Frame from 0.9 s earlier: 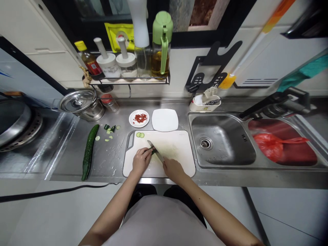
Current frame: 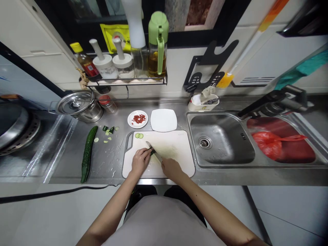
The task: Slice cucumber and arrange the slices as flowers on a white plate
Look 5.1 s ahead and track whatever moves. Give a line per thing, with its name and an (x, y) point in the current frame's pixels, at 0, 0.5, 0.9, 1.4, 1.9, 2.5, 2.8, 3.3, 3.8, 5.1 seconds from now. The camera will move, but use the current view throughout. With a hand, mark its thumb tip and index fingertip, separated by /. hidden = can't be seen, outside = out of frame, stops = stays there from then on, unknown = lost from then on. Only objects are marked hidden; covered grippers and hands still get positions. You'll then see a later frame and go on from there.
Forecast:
kitchen cleaver with black handle: (155, 152) (155, 153) (153, 151) (153, 150) (157, 147) (160, 151) (164, 155) (165, 154) (167, 153) (155, 149)
short cut cucumber piece: (150, 152) (150, 153) (150, 153) (150, 153) (146, 154) (143, 158) (143, 157) (144, 156) (144, 156) (148, 153)
round cucumber slice: hidden hidden hidden hidden hidden (155, 147) (155, 152) (146, 141) (144, 135) (143, 136)
left hand: (149, 153)/(152, 150) (149, 153)/(152, 150) (149, 153)/(152, 150) (150, 153)/(153, 150) (140, 149)/(143, 145) (139, 146)/(140, 142) (154, 152)/(154, 148) (144, 141)/(145, 141) (142, 135)/(142, 135) (149, 153)/(151, 149)
right hand: (163, 163)/(162, 161) (162, 162)/(161, 161) (161, 161)/(160, 160) (161, 160)/(159, 159) (165, 157)/(164, 156) (172, 155)/(167, 147) (173, 158)/(168, 151) (180, 160)/(175, 152) (181, 160)/(177, 151) (162, 158)/(163, 159)

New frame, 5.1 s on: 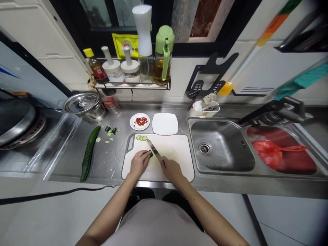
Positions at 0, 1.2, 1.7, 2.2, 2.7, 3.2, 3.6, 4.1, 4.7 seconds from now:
kitchen cleaver with black handle: (155, 152) (156, 157) (155, 155) (155, 155) (154, 154) (153, 154) (154, 154) (160, 150) (162, 153)
left hand: (149, 155)/(151, 152) (149, 156)/(151, 153) (149, 156)/(152, 153) (150, 156)/(152, 153) (149, 156)/(152, 153) (149, 156)/(152, 153) (149, 156)/(152, 153) (149, 158)/(151, 153) (143, 154)/(143, 150)
right hand: (162, 161)/(162, 162) (164, 167)/(163, 166) (162, 166)/(162, 165) (162, 166)/(161, 165) (161, 165)/(160, 164) (160, 164)/(159, 163) (161, 164)/(160, 163) (169, 157)/(167, 155) (174, 160)/(172, 150)

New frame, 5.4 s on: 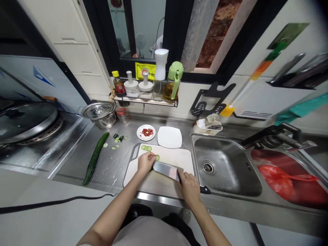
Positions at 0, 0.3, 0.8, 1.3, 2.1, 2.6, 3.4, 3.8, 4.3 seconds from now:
kitchen cleaver with black handle: (169, 172) (171, 171) (172, 170) (173, 168) (164, 163) (157, 164) stops
round cucumber slice: (157, 157) (151, 151) stops
left hand: (156, 157)/(155, 157) (151, 150)/(150, 150) (150, 148)/(151, 147) (147, 147)/(147, 146) (151, 169)/(152, 161) (150, 166)/(152, 162) stops
right hand: (181, 180)/(179, 170) (183, 180)/(181, 171) (184, 180)/(182, 171) (183, 178)/(182, 171) (170, 174)/(169, 174) (163, 175)/(162, 173) (162, 175)/(161, 174) (164, 178)/(162, 176) (162, 176)/(160, 175)

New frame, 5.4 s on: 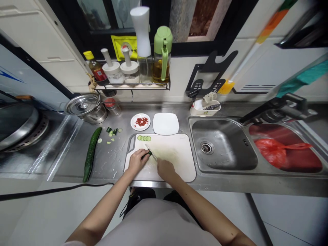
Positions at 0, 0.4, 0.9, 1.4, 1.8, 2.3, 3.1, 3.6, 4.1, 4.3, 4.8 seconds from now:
kitchen cleaver with black handle: (152, 154) (153, 154) (160, 153) (161, 156) (166, 161) (170, 158) (171, 157) (168, 156) (160, 153) (156, 152) (153, 153)
round cucumber slice: hidden hidden (155, 149) (155, 152) (157, 157) (151, 142) (151, 139) stops
left hand: (148, 155)/(150, 151) (148, 155)/(149, 151) (147, 157)/(148, 152) (147, 154)/(146, 147) (155, 156)/(156, 154) (150, 141)/(149, 141) (149, 137)/(149, 137) (142, 150)/(142, 148) (147, 156)/(148, 153) stops
right hand: (160, 164)/(158, 163) (161, 163)/(160, 162) (171, 161)/(170, 154) (173, 163)/(171, 154) (175, 166)/(172, 157) (182, 166)/(179, 157) (183, 166)/(181, 157) (178, 164)/(177, 158) (166, 162)/(165, 162) (163, 163)/(162, 160) (161, 164)/(160, 163)

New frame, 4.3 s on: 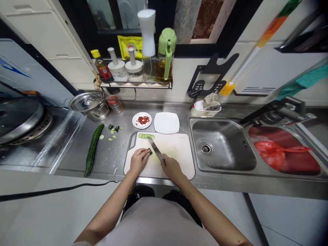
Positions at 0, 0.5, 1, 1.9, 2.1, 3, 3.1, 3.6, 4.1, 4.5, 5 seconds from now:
kitchen cleaver with black handle: (156, 150) (154, 151) (154, 152) (153, 151) (152, 150) (151, 150) (151, 149) (156, 149) (164, 152) (162, 154) (167, 158)
round cucumber slice: hidden hidden hidden hidden hidden hidden hidden (157, 149) (164, 149) (162, 150) (163, 155)
left hand: (148, 153)/(150, 150) (149, 153)/(151, 151) (150, 154)/(152, 152) (150, 154)/(152, 152) (150, 154)/(152, 152) (150, 154)/(152, 151) (150, 154)/(152, 151) (150, 155)/(151, 151) (148, 159)/(148, 155) (145, 152)/(145, 147) (162, 152)/(162, 152)
right hand: (164, 160)/(162, 158) (161, 161)/(160, 161) (162, 163)/(160, 161) (161, 164)/(159, 162) (159, 161)/(158, 161) (157, 159)/(156, 158) (158, 159)/(156, 158) (167, 158)/(164, 155) (176, 159)/(172, 151) (175, 159)/(172, 152) (175, 162)/(171, 154)

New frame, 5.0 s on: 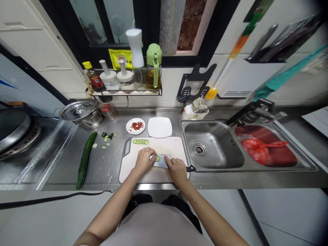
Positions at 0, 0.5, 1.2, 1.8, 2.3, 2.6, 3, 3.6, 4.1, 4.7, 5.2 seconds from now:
kitchen cleaver with black handle: (162, 161) (166, 159) (167, 158) (159, 155) (151, 155) (150, 156) (150, 157) (154, 163) (150, 159) (149, 158) (147, 157)
round cucumber slice: (157, 159) (148, 144) stops
left hand: (156, 156)/(156, 156) (147, 144)/(147, 144) (146, 140)/(146, 141) (143, 159)/(144, 158) (146, 161)/(148, 158) stops
right hand: (170, 165)/(165, 157) (177, 166)/(175, 158) (177, 165)/(176, 159) (168, 161)/(166, 159) (159, 165)/(159, 165) (157, 166)/(157, 166) (157, 167)/(157, 166) (162, 172)/(160, 172) (157, 168)/(157, 168) (157, 168)/(156, 168) (155, 166)/(154, 166)

